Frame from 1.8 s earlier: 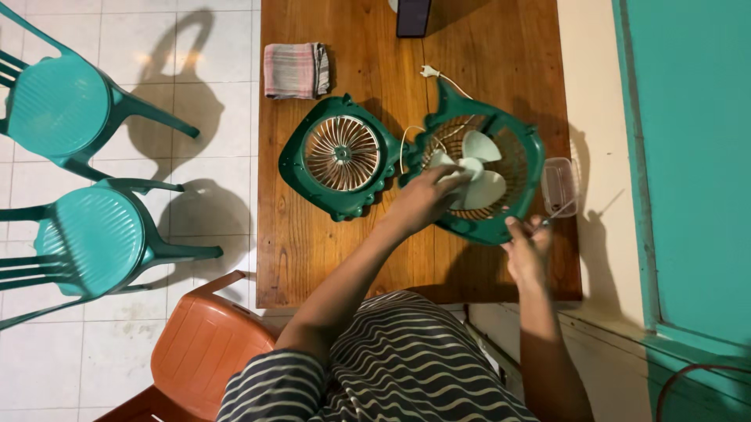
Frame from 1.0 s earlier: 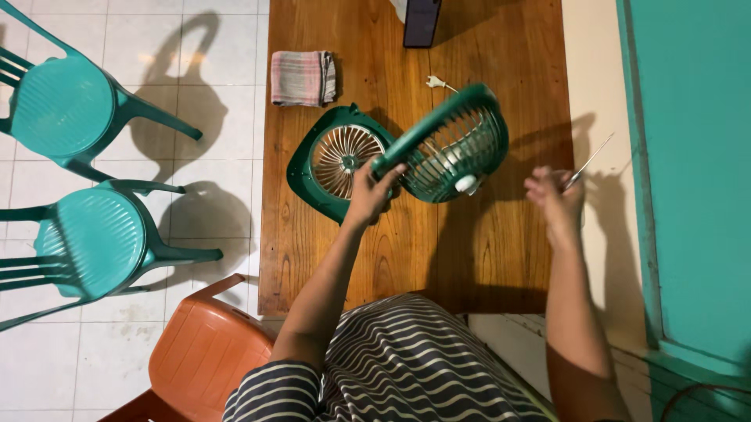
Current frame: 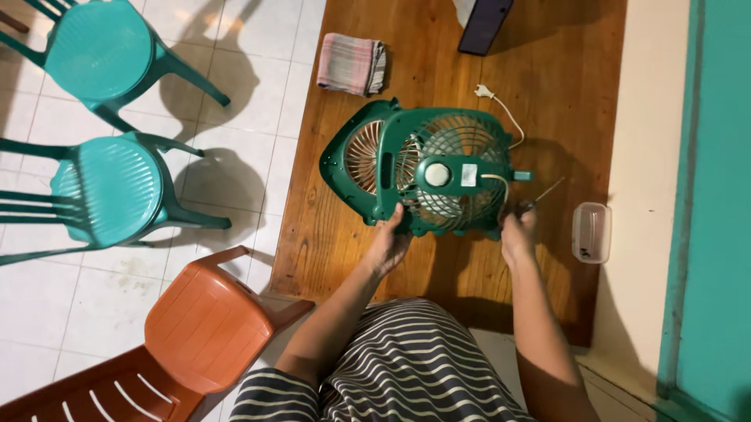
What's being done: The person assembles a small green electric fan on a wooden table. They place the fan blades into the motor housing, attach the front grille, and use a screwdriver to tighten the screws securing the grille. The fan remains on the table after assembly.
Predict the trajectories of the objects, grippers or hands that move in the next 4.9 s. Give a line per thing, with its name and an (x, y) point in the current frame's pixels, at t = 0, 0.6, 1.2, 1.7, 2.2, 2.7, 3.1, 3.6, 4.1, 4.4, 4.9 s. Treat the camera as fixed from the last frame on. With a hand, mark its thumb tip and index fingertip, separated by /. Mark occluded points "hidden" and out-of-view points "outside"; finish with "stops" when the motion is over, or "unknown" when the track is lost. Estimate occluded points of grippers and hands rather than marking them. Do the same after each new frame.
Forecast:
green fan motor housing with white blades: (446, 171) (454, 165) (457, 189) (433, 201) (428, 200) (427, 201) (419, 198) (427, 210) (410, 215) (387, 196) (371, 193)
green front fan grille: (371, 158) (369, 165) (404, 205) (424, 205) hidden hidden hidden (427, 199) (418, 201) (394, 186) (381, 185)
screwdriver: (539, 197) (552, 188) (551, 203) (520, 209) (514, 209) (506, 205) (511, 205) (545, 216) (498, 189) (570, 173) (563, 172)
white power cord with plug: (514, 123) (514, 123) (514, 123) (514, 123) (514, 123) (514, 123) (480, 137) (516, 191) (518, 220) (524, 172) (531, 212)
left hand: (398, 206)/(407, 201) (337, 189)/(316, 182) (369, 186)/(362, 171) (370, 187)/(371, 174) (364, 186)/(369, 174) (369, 188)/(370, 177) (361, 185)/(369, 186) (378, 190)/(380, 194) (353, 190)/(363, 190) (327, 186)/(336, 185) (311, 186)/(322, 182)
right hand: (508, 208)/(514, 204) (524, 190)/(527, 187) (529, 207)/(526, 206) (493, 204)/(495, 211) (487, 204)/(489, 214) (484, 212)/(490, 203) (487, 205)/(496, 205) (527, 207)/(536, 213) (487, 185)/(470, 186) (533, 169)/(535, 174) outside/(738, 157)

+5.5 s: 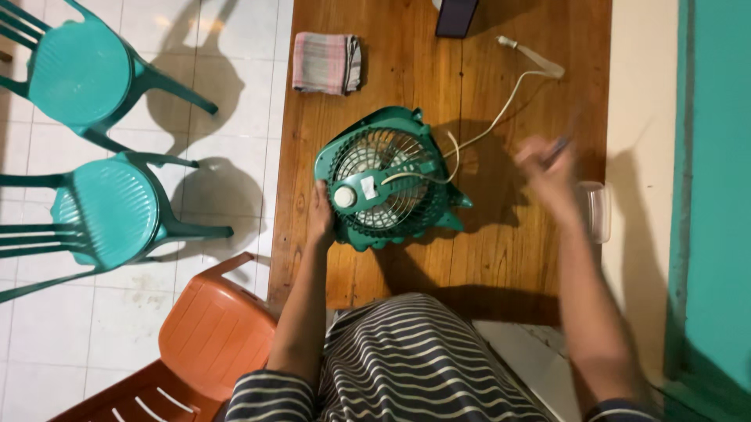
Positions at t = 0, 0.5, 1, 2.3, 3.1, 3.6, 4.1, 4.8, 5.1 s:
green fan motor housing with white blades: (383, 182) (403, 197) (407, 204) (410, 203) (411, 205) (413, 207) (417, 205) (411, 210) (412, 211)
screwdriver: (556, 151) (468, 228) (463, 242) (471, 255) (469, 262) (467, 257) stops
left hand: (318, 184)/(329, 178) (345, 182)/(347, 177) (351, 185)/(348, 175) (354, 183)/(348, 169) (357, 182)/(356, 169) (361, 185)/(359, 174) (363, 182)/(361, 167) (364, 186)/(364, 178) (348, 182)/(363, 175)
right hand: (523, 155)/(530, 155) (441, 250)/(470, 215) (444, 258)/(467, 231) (450, 255)/(468, 255) (449, 259)/(463, 247) (447, 260)/(465, 244) (449, 261)/(464, 251) (447, 258)/(467, 242) (453, 257)/(470, 242)

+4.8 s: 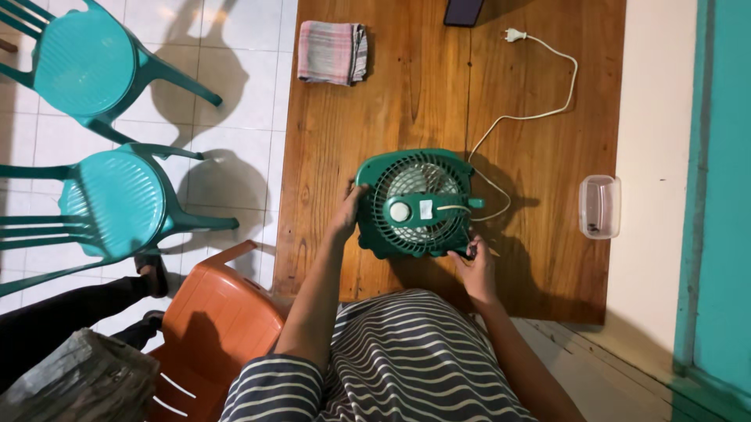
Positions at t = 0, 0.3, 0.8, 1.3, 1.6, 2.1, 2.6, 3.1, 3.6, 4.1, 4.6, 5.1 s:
left hand: (366, 180)/(367, 173) (351, 175)/(366, 169) (352, 177)/(365, 174) (357, 170)/(369, 162) (360, 172)/(371, 167) (369, 181)/(358, 166) (377, 180)/(371, 159) (373, 179)/(371, 162) stops
right hand: (450, 252)/(471, 237) (456, 252)/(474, 237) (457, 252)/(474, 237) (457, 252)/(474, 244) (457, 253)/(475, 253) (458, 255)/(475, 256) (461, 254)/(477, 249) (458, 255)/(476, 260) (457, 256)/(469, 258) (457, 256)/(471, 261) (461, 259)/(467, 257) (462, 255)/(475, 259)

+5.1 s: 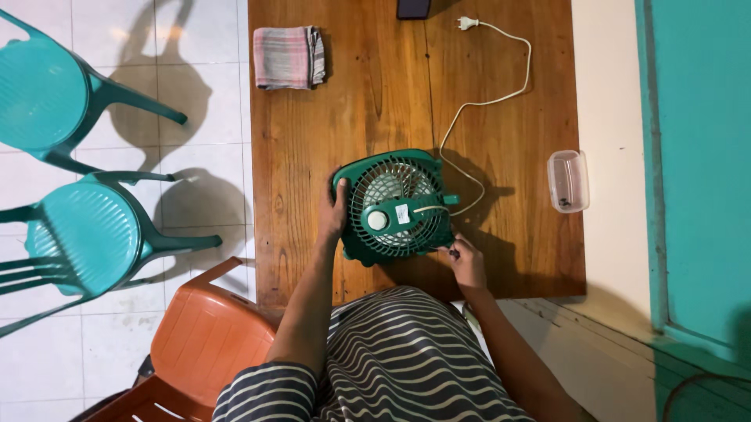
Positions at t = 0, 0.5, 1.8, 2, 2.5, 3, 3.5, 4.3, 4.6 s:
screwdriver: (451, 252) (451, 254) (544, 212) (540, 209) (509, 210) (500, 191) (524, 186) (401, 156) (345, 150)
clear plastic screw container: (568, 181) (568, 181) (561, 187) (548, 183) (503, 179) stops
left hand: (342, 181)/(339, 169) (344, 179)/(342, 166) (329, 177)/(321, 170) (330, 180)/(321, 173) (340, 181)/(332, 174) (338, 186)/(331, 181) (341, 183)/(340, 179) (334, 181)/(344, 170) (333, 183)/(345, 171)
right hand: (443, 249)/(456, 251) (449, 253)/(455, 255) (542, 213)/(549, 210) (540, 210)/(542, 209) (502, 203)/(507, 215) (499, 191)/(504, 189) (506, 180)/(517, 186) (380, 166)/(395, 168) (347, 172)/(360, 166)

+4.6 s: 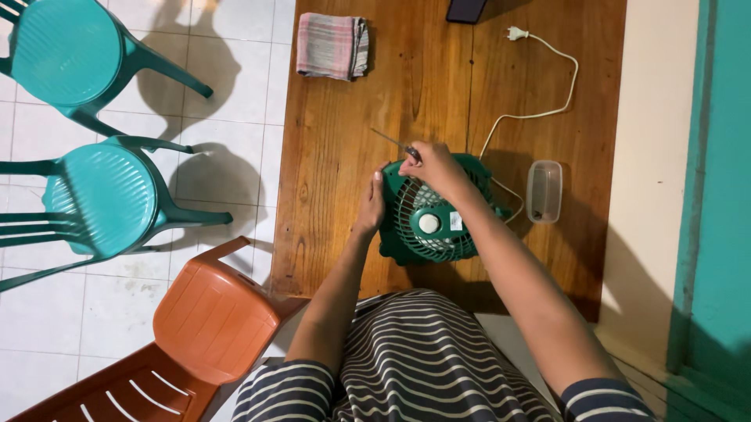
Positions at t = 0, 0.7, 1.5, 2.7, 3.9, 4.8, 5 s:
screwdriver: (401, 145) (402, 141) (378, 158) (403, 132) (439, 186) (425, 180) (423, 180)
right hand: (399, 168)/(413, 164) (404, 168)/(417, 160) (392, 173)/(397, 164) (407, 140)/(416, 144) (442, 185)/(442, 179) (431, 182)/(432, 179) (429, 184)/(431, 179)

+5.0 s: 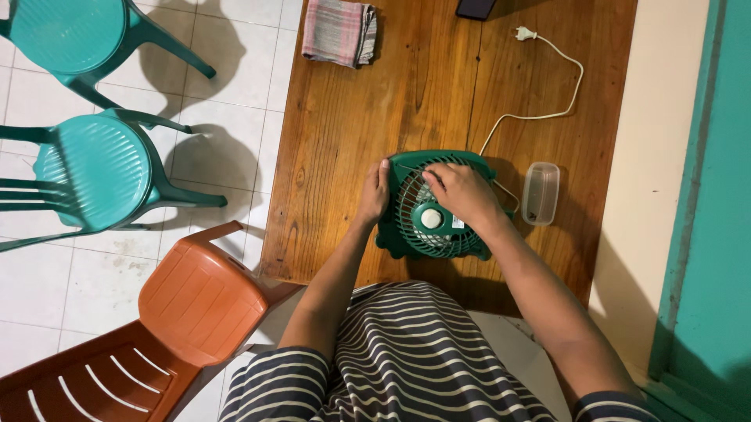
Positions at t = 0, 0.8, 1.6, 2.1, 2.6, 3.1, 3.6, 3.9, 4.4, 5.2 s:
screwdriver: (420, 171) (420, 170) (413, 165) (409, 165) (416, 162) (415, 164) (408, 161) (416, 164) (412, 163) (421, 165)
right hand: (426, 176)/(428, 171) (423, 175)/(427, 172) (415, 174)/(424, 164) (409, 167)/(415, 148) (408, 163)/(416, 149) (408, 169)/(421, 162) (406, 165)/(406, 150) (407, 166)/(412, 155) (406, 169)/(412, 159) (415, 167)/(430, 162)

